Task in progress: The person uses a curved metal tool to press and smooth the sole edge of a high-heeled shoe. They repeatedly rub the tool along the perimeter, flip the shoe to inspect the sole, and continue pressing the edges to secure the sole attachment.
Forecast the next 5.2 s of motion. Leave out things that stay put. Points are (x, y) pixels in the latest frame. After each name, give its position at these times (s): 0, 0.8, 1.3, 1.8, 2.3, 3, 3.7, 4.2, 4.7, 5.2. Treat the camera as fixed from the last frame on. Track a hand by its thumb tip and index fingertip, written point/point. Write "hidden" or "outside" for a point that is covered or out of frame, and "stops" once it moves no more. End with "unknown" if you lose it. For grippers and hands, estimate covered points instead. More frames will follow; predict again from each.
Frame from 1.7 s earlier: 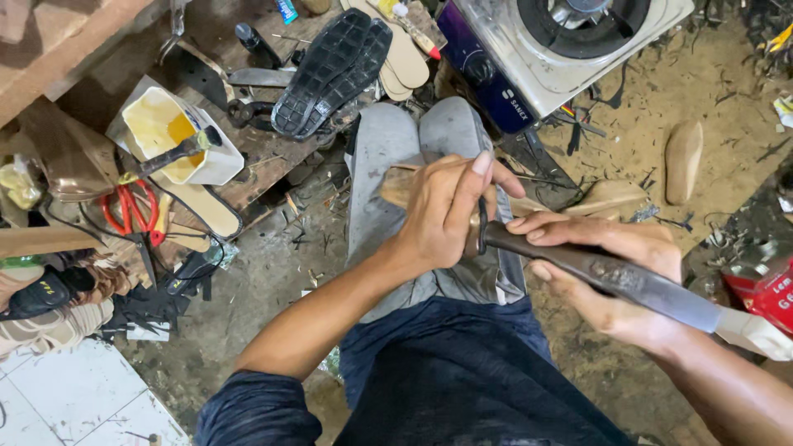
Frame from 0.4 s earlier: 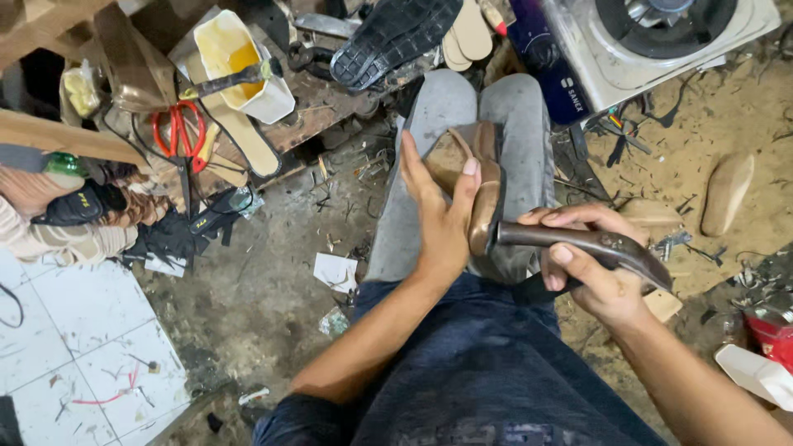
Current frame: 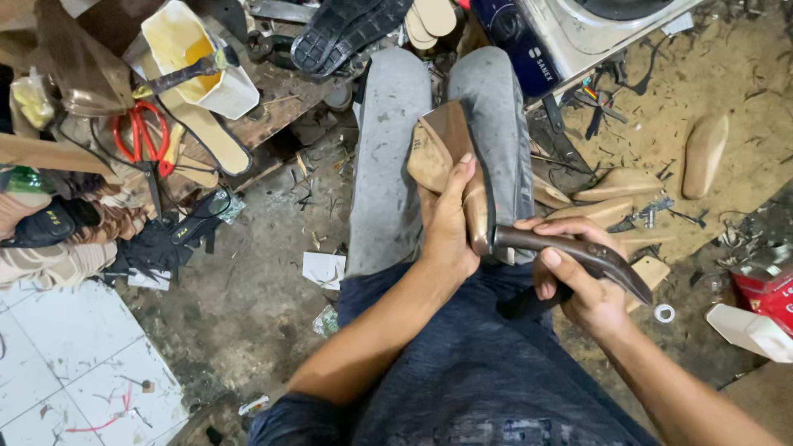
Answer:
bronze shoe on wooden last: (456, 171) (456, 172) (456, 167) (457, 173) (460, 173) (464, 181) (461, 179) (451, 178) (455, 50) outside
curved metal cobbler's hammer with black handle: (570, 254) (580, 265) (574, 248) (569, 234) (559, 210) (558, 176) (533, 137) (535, 126) (511, 291) (522, 259)
left hand: (467, 156)/(451, 145) (470, 192)/(474, 185) (473, 195)/(456, 179) (472, 207)/(447, 186) (476, 201)/(454, 183) (481, 210)/(449, 193) (479, 207)/(461, 189) (461, 201)/(478, 194) (442, 68)/(438, 48) outside
right hand: (552, 255)/(546, 236) (542, 264)/(537, 253) (535, 249)/(531, 241) (536, 234)/(529, 228) (541, 209)/(530, 208) (527, 189)/(528, 188) (506, 152)/(509, 150) (501, 132)/(496, 127) (509, 312)/(467, 284) (475, 269)/(472, 246)

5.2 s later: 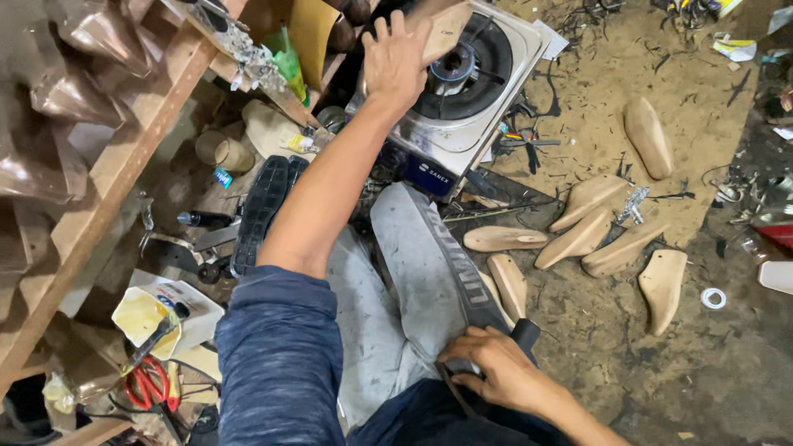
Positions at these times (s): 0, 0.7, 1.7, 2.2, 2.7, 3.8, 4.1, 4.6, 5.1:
bronze shoe on wooden last: (431, 40) (433, 28) (350, 175) (344, 190) (323, 213) (402, 336) (403, 337) (398, 336) (386, 330)
curved metal cobbler's hammer with black handle: (477, 372) (479, 368) (477, 421) (477, 421) (477, 421) (462, 307) (446, 300) (424, 290) (403, 266)
left hand: (423, 69)/(426, 16) (421, 54)/(428, 13) (330, 173)/(356, 178) (329, 206)/(349, 175) (313, 254)/(303, 212) (391, 286)/(384, 267) (386, 284)/(387, 266) (390, 287)/(390, 273) (379, 286)/(386, 273)
right hand: (455, 383)/(443, 361) (448, 372)/(440, 357) (374, 109)/(363, 123) (367, 132)/(364, 146) (393, 197)/(384, 177) (462, 298)/(451, 283) (451, 288)/(443, 278) (439, 292)/(434, 282) (424, 285)/(417, 273)

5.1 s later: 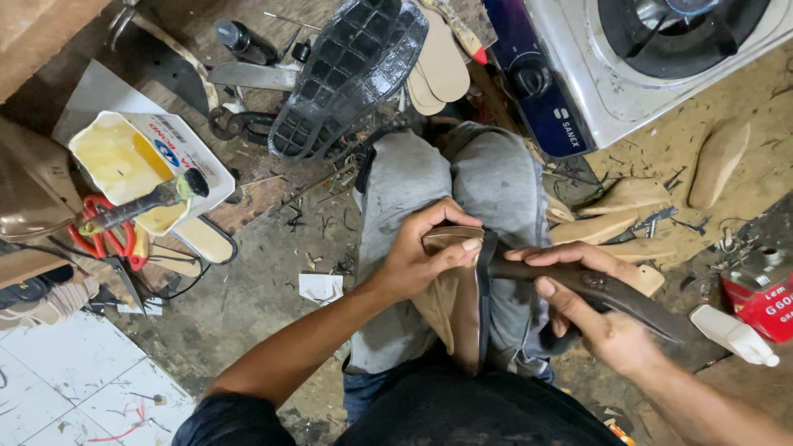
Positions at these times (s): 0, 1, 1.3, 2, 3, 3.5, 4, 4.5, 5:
bronze shoe on wooden last: (458, 297) (453, 297) (490, 347) (491, 354) (490, 333) (449, 310) (462, 289) (455, 244) (456, 245)
curved metal cobbler's hammer with black handle: (582, 285) (587, 288) (657, 417) outside (699, 422) (603, 421) (584, 400) (570, 372) (563, 348)
left hand: (470, 246)/(477, 229) (467, 223)/(473, 214) (493, 349)/(497, 324) (519, 358)/(509, 355) (500, 373)/(495, 372) (377, 297)/(356, 246) (456, 301)/(468, 282) (450, 274)/(444, 251) (455, 276)/(450, 252)
right hand: (543, 281)/(534, 260) (542, 260)/(531, 242) (625, 345)/(606, 303) (604, 388)/(597, 361) (591, 389)/(574, 364) (590, 372)/(559, 336) (559, 357)/(541, 338) (540, 339)/(526, 325) (543, 320)/(530, 304)

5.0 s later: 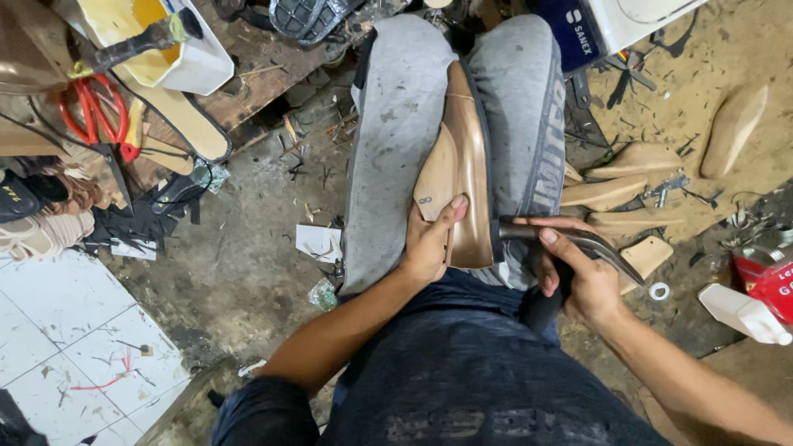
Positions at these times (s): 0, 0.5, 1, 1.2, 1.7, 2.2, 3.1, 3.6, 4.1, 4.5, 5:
bronze shoe on wooden last: (460, 173) (462, 184) (465, 179) (467, 182) (469, 181) (472, 187) (467, 188) (453, 176) (453, 142) (472, 152) (486, 149)
curved metal cobbler's hammer with black handle: (567, 245) (579, 217) (566, 216) (570, 206) (577, 178) (578, 133) (562, 28) (589, 127) (514, 304) stops
left hand: (457, 205)/(453, 183) (464, 213)/(455, 188) (469, 214)/(458, 183) (471, 214)/(462, 184) (473, 214)/(459, 186) (479, 221)/(463, 193) (470, 214)/(457, 190) (453, 202)/(448, 182) (424, 137)/(460, 118) (436, 139)/(466, 124) (447, 134)/(476, 121)
right hand: (547, 235)/(534, 223) (538, 214)/(527, 202) (550, 214)/(535, 201) (544, 203)/(535, 191) (544, 171)/(538, 161) (534, 140)/(530, 128) (495, 82)/(492, 77) (535, 130)/(531, 104) (559, 206)/(554, 186) (557, 217)/(551, 175) (550, 188)/(553, 162)

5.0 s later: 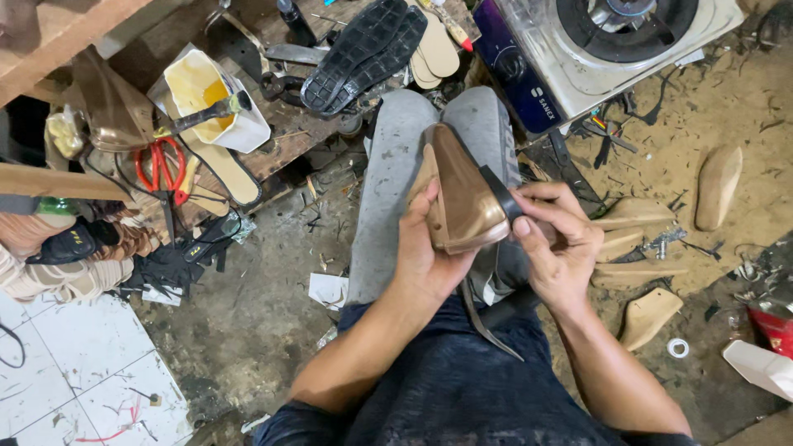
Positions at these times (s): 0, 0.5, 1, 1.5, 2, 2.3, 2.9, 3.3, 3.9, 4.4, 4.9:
bronze shoe on wooden last: (463, 192) (468, 224) (465, 224) (463, 218) (462, 220) (463, 220) (462, 218) (461, 216) (459, 217) (459, 216) (455, 209)
left hand: (432, 181)/(456, 172) (464, 240)/(486, 230) (460, 246)/(459, 232) (460, 249)/(457, 233) (459, 249)/(460, 235) (454, 252)/(456, 239) (456, 249)/(457, 234) (453, 248)/(456, 235) (452, 249)/(457, 236) (453, 241)/(456, 230) (438, 211)/(464, 203)
right hand: (516, 221)/(516, 200) (528, 272)/(533, 273) (521, 283)/(523, 265) (513, 271)/(534, 238) (509, 271)/(535, 235) (508, 271)/(532, 234) (506, 261)/(531, 226) (510, 270)/(535, 236) (505, 262)/(532, 228) (507, 270)/(535, 239) (527, 251)/(527, 228)

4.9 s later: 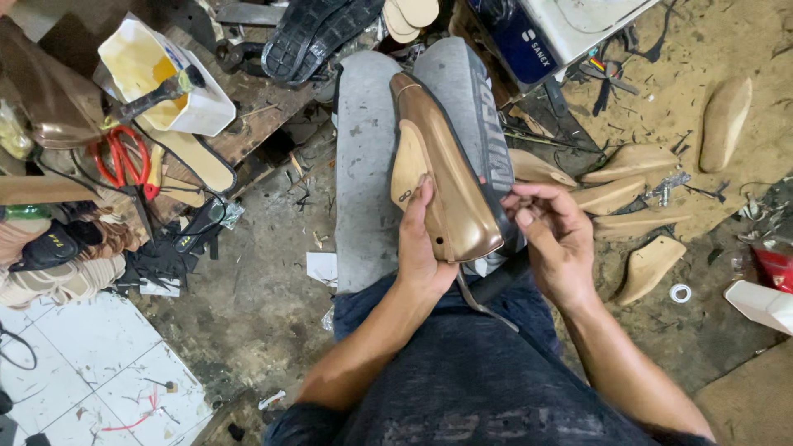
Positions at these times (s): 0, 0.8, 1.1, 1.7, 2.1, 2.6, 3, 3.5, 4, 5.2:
bronze shoe on wooden last: (444, 176) (433, 171) (418, 130) (416, 144) (452, 101) (502, 131) (512, 116) (436, 86) (445, 86) (443, 74)
curved metal cobbler's hammer with black handle: (483, 294) (483, 294) (483, 294) (483, 294) (483, 294) (483, 294) (483, 294) (483, 294) (485, 228) (527, 121)
left hand: (425, 179)/(454, 168) (423, 200)/(434, 183) (395, 170)/(402, 150) (384, 136)/(418, 133) (414, 193)/(395, 69) (522, 209)/(504, 89) (539, 182)/(518, 56) (397, 72)/(337, 34) (420, 115)/(348, 49) (422, 105)/(354, 55)
right hand: (524, 215)/(523, 189) (494, 140)/(491, 129) (491, 137)/(487, 120) (444, 207)/(434, 143) (457, 133)/(473, 66) (502, 154)/(532, 100) (512, 138)/(542, 86) (514, 218)/(506, 186) (516, 245)/(498, 211) (499, 183)/(485, 146)

